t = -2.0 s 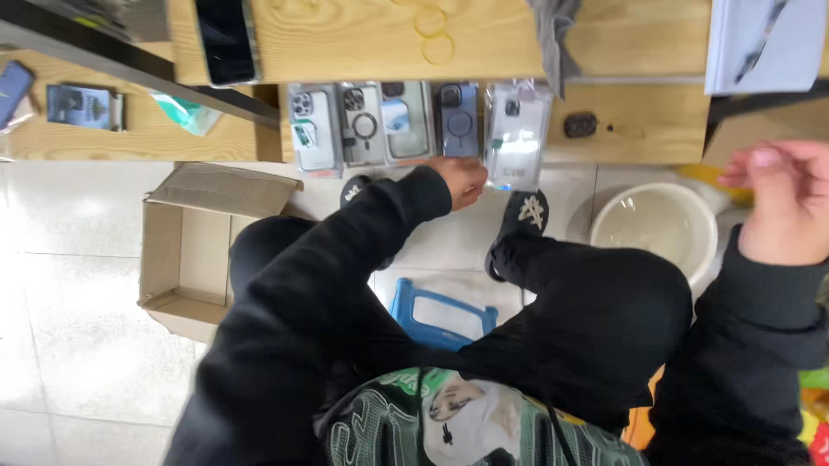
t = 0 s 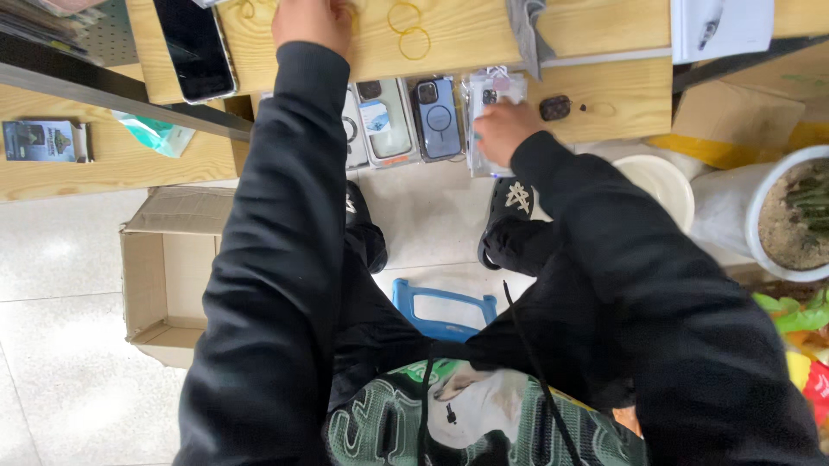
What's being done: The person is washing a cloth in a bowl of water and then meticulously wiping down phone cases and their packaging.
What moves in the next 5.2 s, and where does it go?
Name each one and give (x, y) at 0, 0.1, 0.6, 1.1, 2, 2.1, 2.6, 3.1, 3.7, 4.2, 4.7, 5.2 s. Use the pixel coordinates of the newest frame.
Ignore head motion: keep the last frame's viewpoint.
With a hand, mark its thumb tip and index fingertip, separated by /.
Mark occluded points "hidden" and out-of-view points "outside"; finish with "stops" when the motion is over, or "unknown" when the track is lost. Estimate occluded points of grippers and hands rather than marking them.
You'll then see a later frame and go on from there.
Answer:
gray cleaning cloth: (527, 28) (527, 28) (527, 28) (527, 28) (527, 28) (527, 28) (527, 28) (527, 28) (527, 28) (439, 14) (338, 50) (294, 125)
pair of yellow rubber bands: (409, 31) (409, 31) (409, 31) (409, 31) (388, 29) (386, 28) (376, 27) hidden hidden hidden hidden hidden
bunch of yellow rubber bands: (350, 18) (351, 9) (342, 12) (301, 27) (251, 5) (244, 2) stops
left hand: outside (339, 12)/(348, 5) (343, 33)/(342, 10) (299, 17)/(302, 12) (204, 15)/outside (208, 10)/outside (238, 8)/outside (196, 7)/outside outside (367, 20)/(349, 8) (325, 10)/(308, 20) (294, 96)/(289, 92)
right hand: (475, 143)/(492, 145) (463, 133)/(466, 133) (441, 119)/(445, 125) (408, 149)/(415, 149) (277, 34)/(254, 4) (304, 9)/outside (412, 26)/(396, 19) outside outside (464, 51)/(444, 25) (462, 144)/(456, 124) (509, 134)/(509, 118)

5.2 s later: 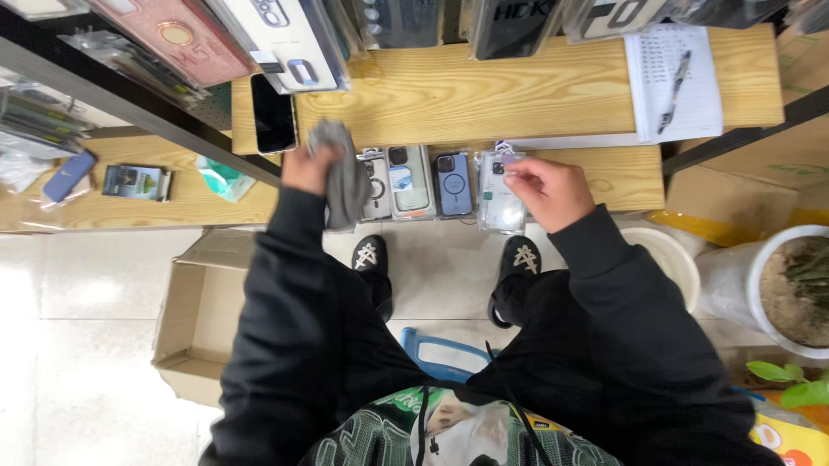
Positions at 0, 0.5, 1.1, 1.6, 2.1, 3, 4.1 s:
gray cleaning cloth: (341, 175) (460, 164) (445, 178) (417, 184) (438, 169) (499, 180) (444, 122)
left hand: (345, 152)/(341, 150) (451, 159)/(447, 153) (437, 167)/(425, 154) (421, 169)/(414, 164) (365, 123)/(361, 124) (458, 203)/(459, 200) (344, 116)/(343, 118)
right hand: (507, 187)/(507, 175) (489, 149)/(491, 155) (460, 167)/(467, 161) (418, 213)/(433, 180) (497, 133)/(506, 135) (565, 119)/(563, 133) (563, 107)/(564, 98)

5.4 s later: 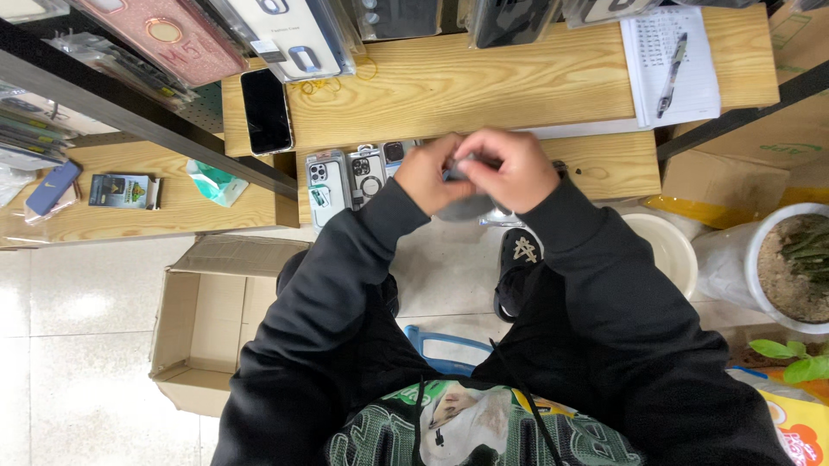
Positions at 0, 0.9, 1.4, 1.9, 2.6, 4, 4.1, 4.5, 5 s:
gray cleaning cloth: (462, 197) (483, 189) (459, 187) (447, 203) (449, 196) (454, 131) (455, 131) (466, 130) (468, 137)
left hand: (481, 195)/(467, 162) (473, 182)/(471, 158) (463, 185)/(461, 175) (457, 177)/(447, 173) (456, 178)/(447, 167) (354, 123)/(339, 95) (355, 123)/(345, 112) (358, 130)/(347, 124) (373, 131)/(367, 125)
right hand: (462, 168)/(456, 161) (479, 171)/(481, 136) (472, 176)/(489, 168) (458, 185)/(467, 169) (454, 180)/(470, 177) (554, 123)/(578, 83) (559, 120)/(581, 76) (598, 124)/(604, 109) (574, 113)/(580, 100)

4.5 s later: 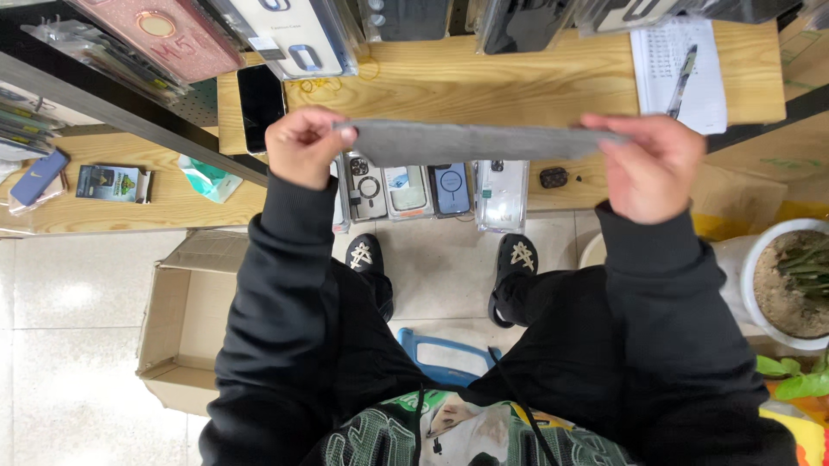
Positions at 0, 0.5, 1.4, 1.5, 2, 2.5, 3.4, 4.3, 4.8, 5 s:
gray cleaning cloth: (469, 141) (469, 146) (445, 176) (445, 176) (446, 177) (448, 174) (443, 181) (504, 142) (433, 170) (469, 177)
left hand: (356, 136)/(345, 130) (372, 136)/(365, 130) (466, 180)/(451, 168) (467, 181)/(452, 168) (437, 185)/(432, 169) (409, 175)/(403, 145) (415, 156)/(409, 161) (518, 227)/(526, 157) (454, 174)/(434, 141) (447, 178)/(453, 153)
right hand: (606, 141)/(613, 127) (580, 126)/(586, 113) (463, 188)/(467, 169) (464, 188)/(466, 170) (471, 184)/(483, 147) (484, 184)/(491, 185) (487, 186)/(487, 178) (563, 134)/(513, 120) (455, 207)/(433, 187) (504, 155)/(479, 160)

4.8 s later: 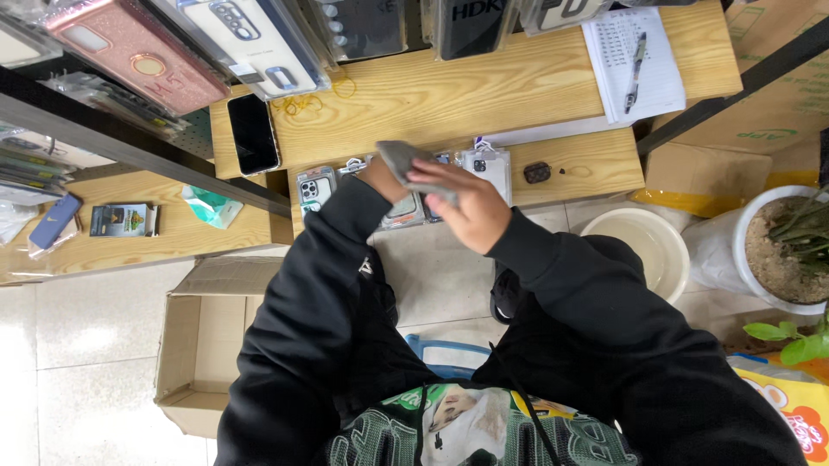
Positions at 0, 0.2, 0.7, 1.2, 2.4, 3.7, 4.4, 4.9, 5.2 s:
gray cleaning cloth: (412, 168) (442, 169) (420, 140) (459, 157) (492, 153) (569, 109) (585, 99) (484, 135) (489, 109)
clear phone case in white packaging: (486, 175) (486, 175) (486, 175) (486, 175) hidden (494, 185) (496, 197) (411, 130) (385, 133)
left hand: (435, 173)/(414, 144) (424, 174)/(429, 151) (446, 160)/(438, 160) (453, 159)/(425, 182) (461, 115)/(470, 125) (482, 218)/(474, 217) (474, 260)/(464, 222) (370, 136)/(430, 119) (360, 141)/(413, 122)
right hand: (430, 196)/(408, 180) (466, 141)/(447, 151) (445, 195)/(447, 191) (488, 154)/(478, 106) (530, 117)/(517, 123) (631, 88)/(589, 78) (626, 96)/(606, 95) (483, 147)/(474, 109) (513, 115)/(524, 98)

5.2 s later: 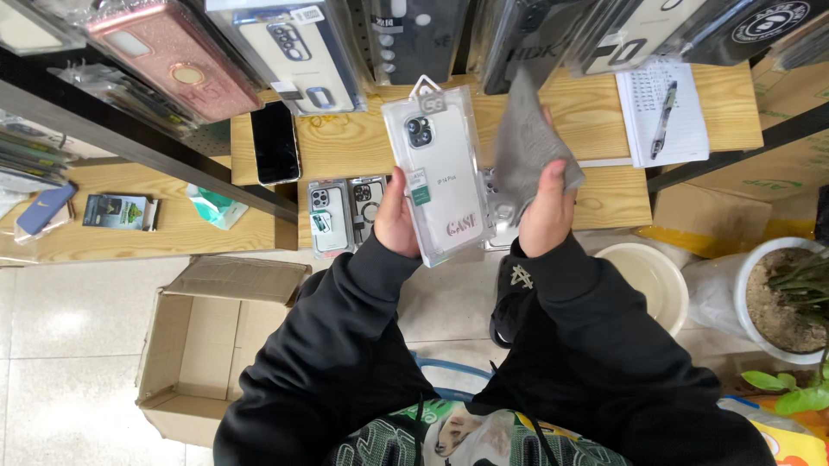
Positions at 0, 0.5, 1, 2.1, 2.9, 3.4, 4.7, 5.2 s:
gray cleaning cloth: (528, 149) (437, 170) (475, 241) (436, 230) (478, 178) (441, 212) (492, 210) (505, 187)
clear phone case in white packaging: (437, 173) (439, 175) (379, 154) (435, 194) (453, 245) (438, 203) (446, 198) (463, 206)
left hand: (396, 169)/(451, 154) (405, 191)/(432, 158) (341, 161)/(381, 121) (386, 175)/(462, 170) (433, 230)/(452, 184) (396, 176)/(446, 174) (481, 234)/(438, 156) (485, 246)/(465, 173)
right hand: (556, 160)/(562, 141) (424, 260)/(399, 195) (514, 250)/(492, 236) (419, 306)/(394, 258) (476, 272)/(444, 196) (423, 283)/(397, 235) (521, 234)/(486, 176) (531, 209)/(492, 150)

